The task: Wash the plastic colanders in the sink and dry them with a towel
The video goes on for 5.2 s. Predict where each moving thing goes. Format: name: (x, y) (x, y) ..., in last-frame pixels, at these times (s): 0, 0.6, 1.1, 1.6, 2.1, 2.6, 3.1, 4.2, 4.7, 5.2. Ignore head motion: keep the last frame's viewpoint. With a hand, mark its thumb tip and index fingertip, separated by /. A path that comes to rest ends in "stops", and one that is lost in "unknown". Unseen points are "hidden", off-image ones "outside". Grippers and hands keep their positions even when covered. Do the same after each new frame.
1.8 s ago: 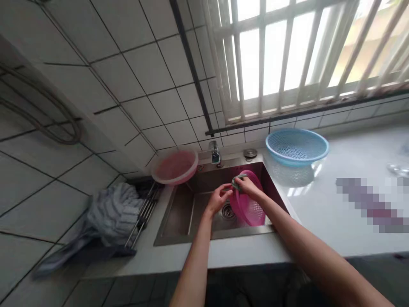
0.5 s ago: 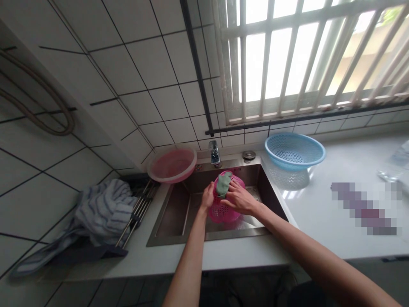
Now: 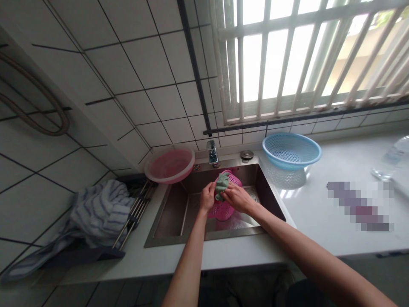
green dishcloth: (221, 186) (223, 182) (235, 180) (236, 177) (237, 180) (233, 180) (232, 178) (223, 184) (239, 177) (241, 176)
right hand: (221, 193)/(221, 198) (222, 192)/(221, 196) (238, 178)/(238, 186) (235, 180)/(233, 185) (239, 178)/(238, 185) (232, 182)/(230, 186) (230, 183)/(229, 188) (225, 191)/(225, 197) (242, 178)/(238, 181) (241, 175)/(240, 173)

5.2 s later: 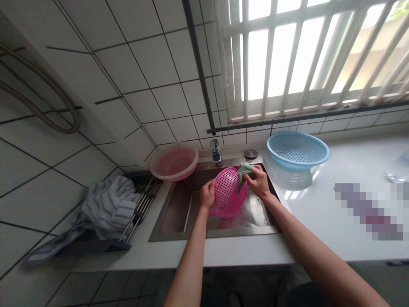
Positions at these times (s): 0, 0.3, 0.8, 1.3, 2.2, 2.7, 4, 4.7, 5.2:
pink plastic colander: (229, 193) (227, 193) (229, 191) (227, 195) (228, 199) (227, 194) (230, 202) (224, 198) (225, 195)
green dishcloth: (244, 175) (250, 168) (245, 178) (225, 183) (230, 181) (221, 190) (232, 184) (225, 185) (220, 185)
left hand: (215, 179)/(215, 189) (213, 179)/(215, 190) (215, 179)/(215, 190) (216, 179)/(217, 190) (225, 188)/(226, 183) (216, 178)/(217, 185) (223, 186)/(224, 188) (216, 183)/(219, 183) (212, 181)/(214, 189)
right hand: (244, 174)/(243, 172) (254, 176)/(246, 173) (243, 175)/(241, 177) (225, 189)/(221, 190) (229, 189)/(227, 189) (219, 199)/(216, 200) (233, 189)/(231, 188) (226, 194)/(224, 197) (221, 196)/(220, 197)

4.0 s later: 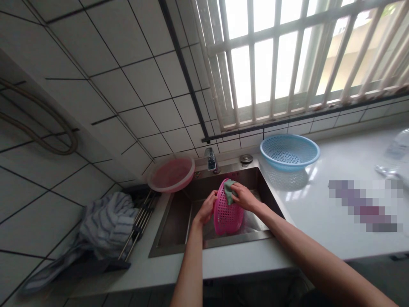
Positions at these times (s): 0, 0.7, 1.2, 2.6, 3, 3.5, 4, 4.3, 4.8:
pink plastic colander: (228, 209) (222, 206) (224, 203) (224, 204) (223, 202) (216, 195) (226, 204) (227, 204) (223, 198)
green dishcloth: (229, 191) (223, 192) (218, 193) (221, 190) (231, 182) (240, 190) (235, 178) (213, 186) (206, 210)
left hand: (220, 194)/(222, 195) (214, 191)/(217, 191) (209, 190)/(213, 197) (213, 191)/(215, 198) (208, 191)/(211, 197) (195, 189)/(199, 191) (206, 193)/(211, 196) (206, 190)/(210, 192) (201, 191)/(208, 197)
right hand: (231, 195)/(229, 195) (224, 202)/(222, 204) (219, 204)/(219, 205) (219, 201)/(216, 201) (233, 182)/(229, 187) (240, 182)/(237, 187) (235, 180)/(234, 186) (213, 195)/(211, 193) (212, 225)/(211, 225)

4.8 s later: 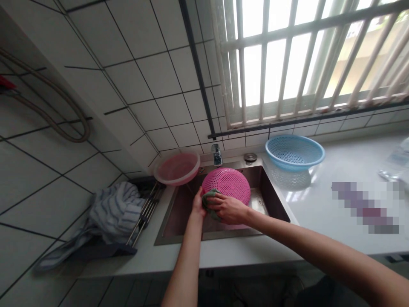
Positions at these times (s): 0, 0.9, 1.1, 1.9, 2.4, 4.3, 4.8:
pink plastic colander: (226, 193) (225, 193) (224, 193) (225, 197) (224, 196) (205, 194) (142, 137)
green dishcloth: (210, 203) (231, 199) (220, 189) (222, 180) (226, 182) (250, 187) (250, 189)
left hand: (205, 185)/(212, 191) (203, 186)/(211, 188) (203, 186)/(211, 187) (204, 189)/(209, 190) (203, 188)/(209, 188) (183, 199)/(189, 200) (153, 162)/(155, 170)
right hand: (216, 217)/(214, 217) (237, 201)/(227, 189) (224, 188)/(216, 178) (223, 181)/(221, 182) (230, 183)/(226, 182) (250, 182)/(253, 183) unknown

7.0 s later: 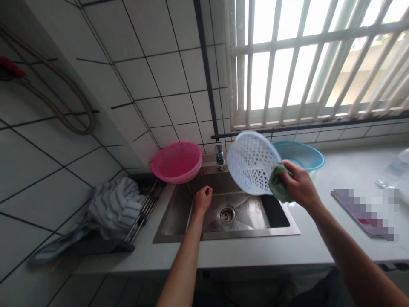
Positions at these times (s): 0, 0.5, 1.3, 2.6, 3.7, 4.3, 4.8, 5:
green dishcloth: (280, 182) (245, 195) (243, 193) (241, 194) hidden (250, 198) (250, 198) hidden
light blue plastic colander: (254, 163) (228, 194) (226, 192) (222, 205) (228, 198) (227, 199) (225, 193) (227, 195)
left hand: (211, 188)/(213, 191) (203, 177)/(203, 172) (204, 161)/(206, 153) (182, 154)/(182, 155) (211, 195)/(211, 191) (212, 194)/(210, 189) (218, 156)/(213, 142) (219, 158)/(220, 148)
right hand: (276, 166)/(273, 171) (239, 183)/(241, 187) (239, 184)/(238, 188) (237, 196)/(235, 198) (243, 187)/(239, 179) (244, 194)/(244, 196) (245, 189)/(242, 190) (246, 188)/(243, 189)

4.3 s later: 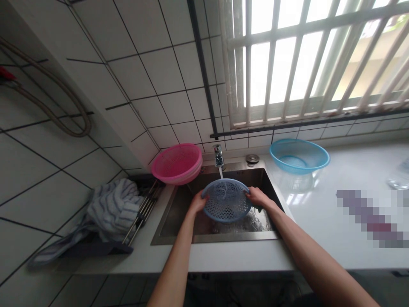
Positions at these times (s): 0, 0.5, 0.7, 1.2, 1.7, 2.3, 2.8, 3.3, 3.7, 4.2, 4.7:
green dishcloth: (251, 199) (251, 199) hidden hidden hidden (237, 209) (238, 195) (246, 190) (235, 194) (241, 196) (230, 205)
light blue plastic colander: (226, 200) (224, 193) (226, 196) (234, 201) (236, 205) (239, 196) (239, 200) (241, 201) (241, 199) (243, 198) (246, 197)
left hand: (211, 195)/(210, 190) (216, 156)/(210, 142) (216, 158)/(218, 148) (224, 194)/(220, 176) (226, 195)/(226, 189) (224, 191)/(225, 191) (226, 193)/(226, 189) (226, 193)/(227, 189) (226, 191)/(229, 194) (228, 193)/(227, 184) (229, 188)/(229, 180)
right hand: (245, 195)/(244, 196) (245, 189)/(243, 190) (246, 189)/(243, 190) (248, 182)/(247, 182) unknown

